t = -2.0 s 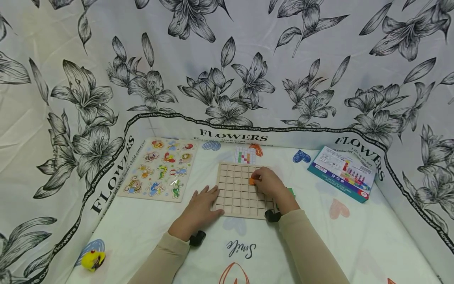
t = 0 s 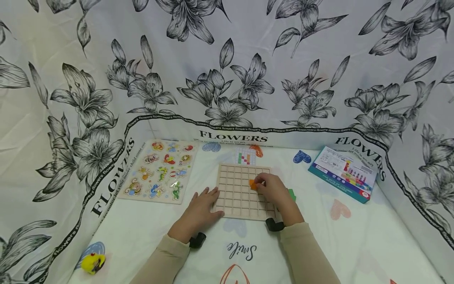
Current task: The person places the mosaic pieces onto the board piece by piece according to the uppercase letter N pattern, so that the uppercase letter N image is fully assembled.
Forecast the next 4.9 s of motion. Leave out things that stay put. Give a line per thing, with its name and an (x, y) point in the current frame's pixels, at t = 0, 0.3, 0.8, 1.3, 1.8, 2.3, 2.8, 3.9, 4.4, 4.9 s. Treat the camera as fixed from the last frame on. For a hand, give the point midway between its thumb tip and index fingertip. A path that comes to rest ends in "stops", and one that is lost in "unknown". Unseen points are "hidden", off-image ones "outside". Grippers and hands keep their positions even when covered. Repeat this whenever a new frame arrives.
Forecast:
orange square tile: hidden hidden hidden hidden (278, 189) (278, 188) (279, 188) (253, 194) stops
right hand: (251, 185) (249, 184) (249, 189) (253, 186) (274, 184) (271, 189) (272, 189) (247, 194) (246, 197) (266, 180)

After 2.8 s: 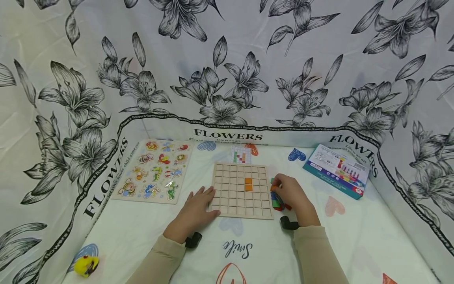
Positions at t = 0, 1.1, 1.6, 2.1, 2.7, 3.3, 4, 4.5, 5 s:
orange square tile: (274, 186) (248, 192) stops
red square tile: hidden (281, 191) (281, 191) (281, 191) (281, 191) (280, 191) (259, 191) (250, 199) (249, 203)
right hand: (267, 187) (243, 193) (241, 195) (261, 178) (282, 193) (277, 191) (254, 192) (244, 199) (244, 204)

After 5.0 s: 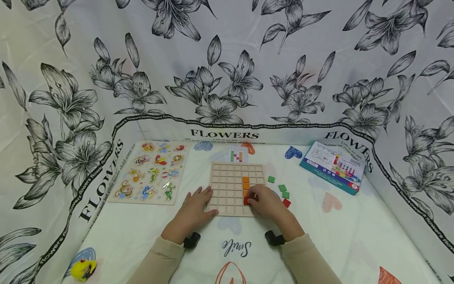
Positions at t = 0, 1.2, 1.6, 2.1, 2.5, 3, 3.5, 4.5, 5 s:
red square tile: (287, 203) (286, 203) (287, 202) (288, 201) (262, 206) (238, 188) (238, 193) stops
right hand: (242, 202) (278, 202) (280, 202) (281, 204) (257, 205) (231, 187) (231, 193) (260, 181) (272, 204)

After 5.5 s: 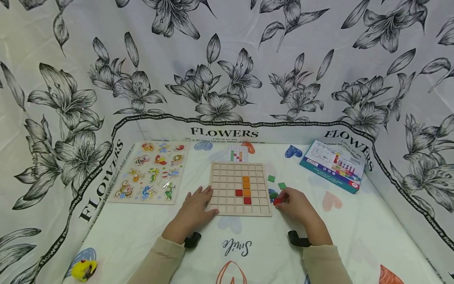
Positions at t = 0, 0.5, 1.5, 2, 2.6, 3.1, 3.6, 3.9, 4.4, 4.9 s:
red square tile: (278, 201) (277, 195) (230, 184) stops
green square tile: (273, 196) (273, 196) (273, 196) (273, 196) (273, 194) (272, 193) (271, 193) (266, 183) (233, 170) (225, 175)
right hand: (273, 205) (270, 198) (226, 183) (225, 186) (251, 174) (266, 192) (267, 192) (260, 183) (227, 172) (220, 172)

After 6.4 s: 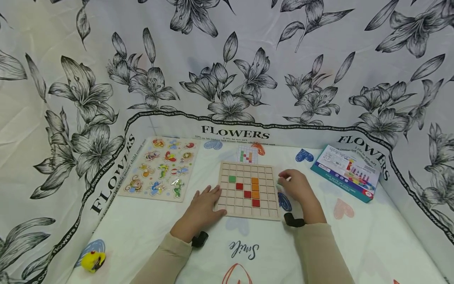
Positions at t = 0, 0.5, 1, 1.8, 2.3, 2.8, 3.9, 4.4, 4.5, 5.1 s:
green square tile: hidden (298, 196) (301, 196) (232, 184) stops
green square tile: (292, 190) (292, 190) (292, 190) (292, 190) (292, 190) (292, 190) (292, 190) (292, 190) (293, 189) (244, 187)
right hand: (274, 178) (292, 198) (294, 197) (227, 182) (226, 184) (226, 186) (292, 186) (286, 190) (286, 189) (239, 186)

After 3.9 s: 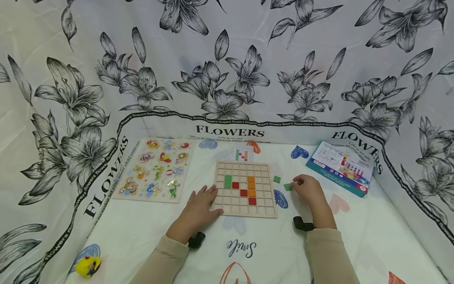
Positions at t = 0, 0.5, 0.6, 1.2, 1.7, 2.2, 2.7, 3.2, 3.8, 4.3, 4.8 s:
green square tile: (288, 187) (287, 187) (288, 186) (239, 186) (227, 191) stops
green square tile: (277, 179) (277, 179) (277, 179) (277, 179) (277, 179) (277, 179) (277, 179) (277, 179) (275, 182) (242, 186) (228, 196)
right hand: (287, 183) (282, 187) (282, 186) (234, 185) (221, 190) (221, 193) (225, 188) (274, 179) (271, 182) (239, 186) (222, 196)

